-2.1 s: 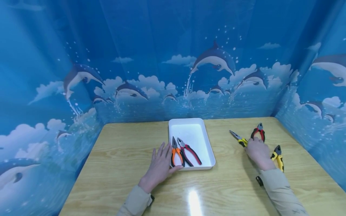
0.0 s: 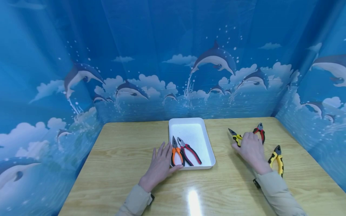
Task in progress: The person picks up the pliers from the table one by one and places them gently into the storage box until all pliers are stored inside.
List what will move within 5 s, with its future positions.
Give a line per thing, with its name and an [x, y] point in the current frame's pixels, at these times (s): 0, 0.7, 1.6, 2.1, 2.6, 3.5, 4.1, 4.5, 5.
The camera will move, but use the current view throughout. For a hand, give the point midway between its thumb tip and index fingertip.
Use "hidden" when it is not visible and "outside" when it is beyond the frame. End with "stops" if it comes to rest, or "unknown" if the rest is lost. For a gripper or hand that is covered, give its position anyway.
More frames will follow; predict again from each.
yellow and black long-nose pliers: [238, 139] [231, 138] [213, 137] [204, 140] [201, 146] [198, 148] stops
right hand: [239, 144] [232, 142] [215, 141] [206, 145] [203, 149] [200, 155] [200, 159] [202, 149] [208, 145]

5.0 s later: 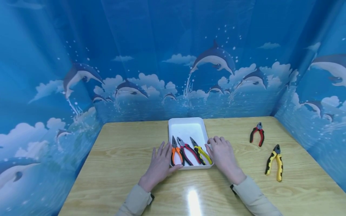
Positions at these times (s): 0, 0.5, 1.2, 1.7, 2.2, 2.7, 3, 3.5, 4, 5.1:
red and black cutting pliers: [258, 130] [258, 130] [258, 130] [258, 130] [256, 129] [254, 130] [252, 131] [249, 131] [247, 131] [245, 132]
right hand: [207, 145] [218, 140] [242, 131] [254, 132] [256, 136] [254, 139] [252, 140] [249, 139] [247, 140] [245, 142]

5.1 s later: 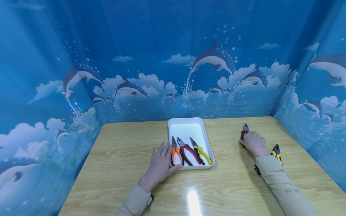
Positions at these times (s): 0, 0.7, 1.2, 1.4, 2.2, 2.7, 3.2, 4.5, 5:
red and black cutting pliers: [244, 132] [241, 133] [237, 133] [236, 134] [228, 136] [224, 137] [220, 140] [220, 140] [220, 136]
right hand: [245, 142] [242, 143] [239, 144] [237, 144] [230, 147] [226, 147] [223, 149] [224, 148] [223, 143]

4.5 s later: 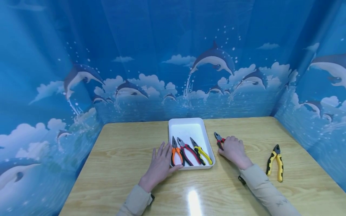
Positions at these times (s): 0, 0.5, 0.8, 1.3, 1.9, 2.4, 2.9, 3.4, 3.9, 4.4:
red and black cutting pliers: [221, 140] [220, 136] [219, 132] [213, 130] [201, 125] [192, 127] [182, 131] stops
right hand: [224, 149] [223, 143] [222, 141] [215, 138] [202, 133] [192, 132] [182, 133] [180, 138] [180, 130] [183, 128]

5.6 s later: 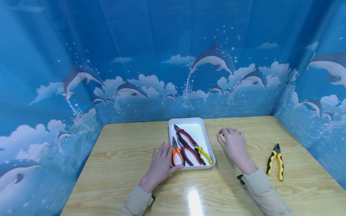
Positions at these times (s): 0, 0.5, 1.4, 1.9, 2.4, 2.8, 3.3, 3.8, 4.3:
yellow and black cutting pliers: [276, 155] [276, 155] [276, 155] [274, 155] [273, 155] [268, 153] [262, 152] [256, 150] [249, 149]
right hand: [218, 135] [237, 142] [263, 154] [274, 165] [271, 167] [266, 165] [261, 163] [256, 160] [249, 159]

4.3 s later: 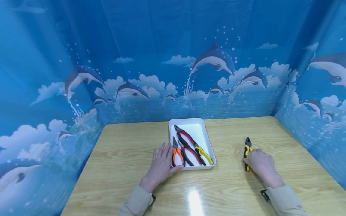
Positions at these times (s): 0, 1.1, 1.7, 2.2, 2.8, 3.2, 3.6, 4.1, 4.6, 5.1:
yellow and black cutting pliers: [249, 149] [238, 147] [232, 147] [227, 146] [226, 146] [226, 146] [226, 145] [226, 141] [223, 137] [212, 131]
right hand: [249, 159] [239, 157] [234, 154] [230, 153] [228, 152] [229, 153] [230, 151] [229, 147] [226, 142] [215, 136]

